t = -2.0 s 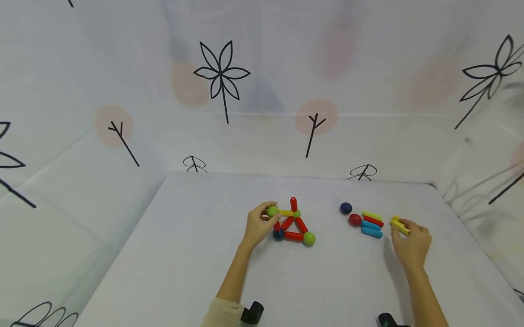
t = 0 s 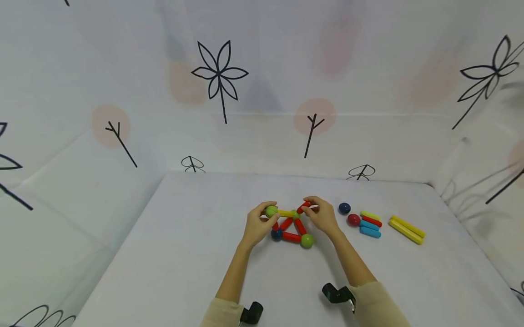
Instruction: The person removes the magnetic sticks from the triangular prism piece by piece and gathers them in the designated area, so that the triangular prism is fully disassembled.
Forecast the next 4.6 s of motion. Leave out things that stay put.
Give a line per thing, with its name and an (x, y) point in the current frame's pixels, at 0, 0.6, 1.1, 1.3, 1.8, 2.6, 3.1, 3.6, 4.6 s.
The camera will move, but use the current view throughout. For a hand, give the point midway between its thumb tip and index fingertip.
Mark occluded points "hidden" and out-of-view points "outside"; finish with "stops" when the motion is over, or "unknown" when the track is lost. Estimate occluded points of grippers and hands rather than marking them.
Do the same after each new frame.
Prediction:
short red magnetic stick: (305, 207) (312, 214) (312, 216) (316, 216) (354, 229) (371, 240) stops
right hand: (311, 204) (320, 215) (320, 218) (324, 217) (363, 231) (382, 241) (382, 239) (367, 232) (294, 216)

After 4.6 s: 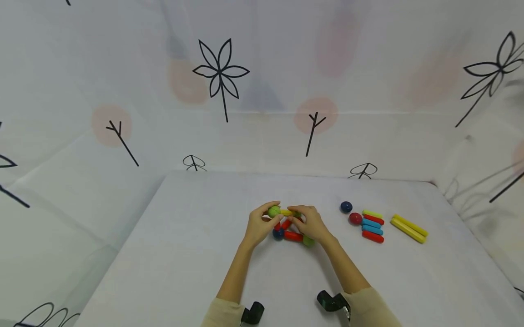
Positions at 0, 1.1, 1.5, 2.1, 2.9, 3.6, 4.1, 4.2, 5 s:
right hand: (295, 215) (295, 216) (299, 218) (301, 219) (308, 223) (310, 243) (310, 244) (310, 244) (313, 241)

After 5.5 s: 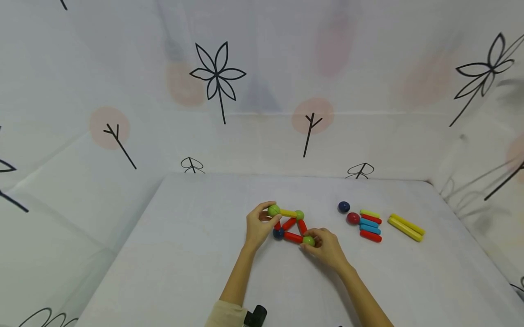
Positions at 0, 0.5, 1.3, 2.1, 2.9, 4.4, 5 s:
green magnetic ball: (309, 242) (308, 244) (311, 242) (318, 241) (322, 236) (343, 221) (343, 221)
right hand: (311, 242) (311, 245) (313, 243) (322, 241) (319, 242) (311, 226) (308, 229)

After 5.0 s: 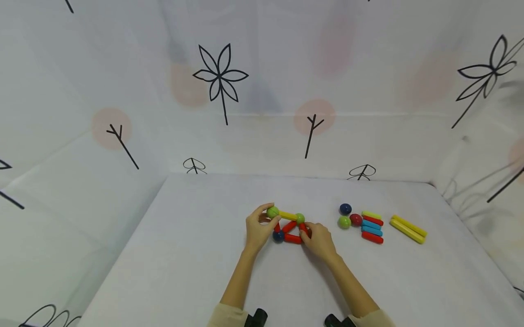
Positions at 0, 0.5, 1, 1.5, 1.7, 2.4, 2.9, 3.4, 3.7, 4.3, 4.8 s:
short red magnetic stick: (305, 231) (306, 231) (307, 232) (360, 239) (371, 244) stops
long yellow magnetic stick: (287, 215) (287, 215) (287, 215) (287, 215) (287, 215) (287, 215) (287, 215) (287, 215) (285, 213) (290, 209) (294, 207)
right hand: (310, 230) (311, 229) (312, 231) (364, 240) (375, 244) (380, 246) (369, 236) (304, 216) (289, 215) (287, 214) (300, 207)

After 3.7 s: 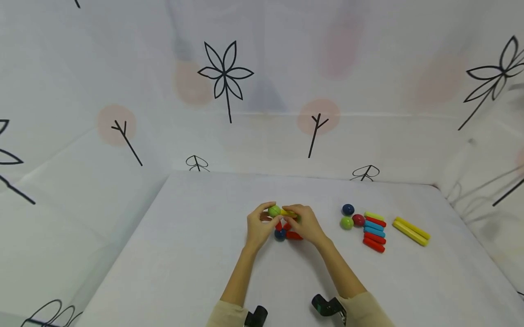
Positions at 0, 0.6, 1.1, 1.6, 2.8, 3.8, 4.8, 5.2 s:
magnetic stick-and-ball structure: (283, 227) (284, 229) (286, 230) (290, 233) stops
long yellow magnetic stick: (288, 213) (293, 209) (297, 207) (310, 206) (314, 210) (320, 221) (408, 245) (411, 249)
short red magnetic stick: (294, 236) (294, 236) (300, 232) (304, 226) stops
left hand: (286, 210) (287, 211) (280, 214) (278, 222) (302, 237) (303, 236) (287, 230) (286, 230)
right hand: (291, 214) (289, 213) (303, 207) (315, 204) (327, 208) (329, 223) (419, 246) (424, 249)

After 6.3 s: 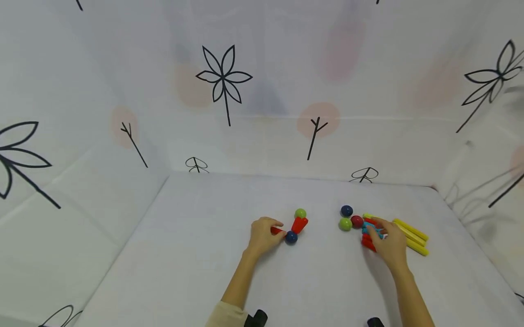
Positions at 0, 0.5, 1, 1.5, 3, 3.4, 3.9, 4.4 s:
short red magnetic stick: (302, 225) (302, 225) (302, 226) (306, 229) (363, 248) (372, 253) stops
left hand: (292, 230) (300, 231) stops
right hand: (379, 224) (317, 215) (307, 224) (310, 231) (368, 249) (380, 256) (372, 240) (334, 220)

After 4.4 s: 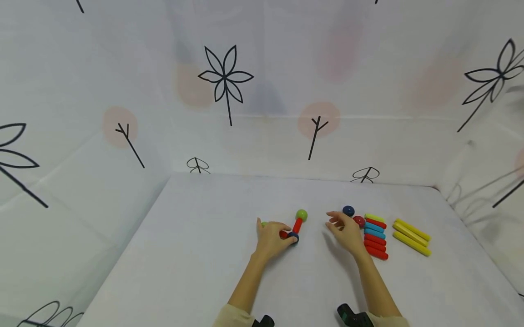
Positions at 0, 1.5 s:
right hand: (336, 220) (310, 214)

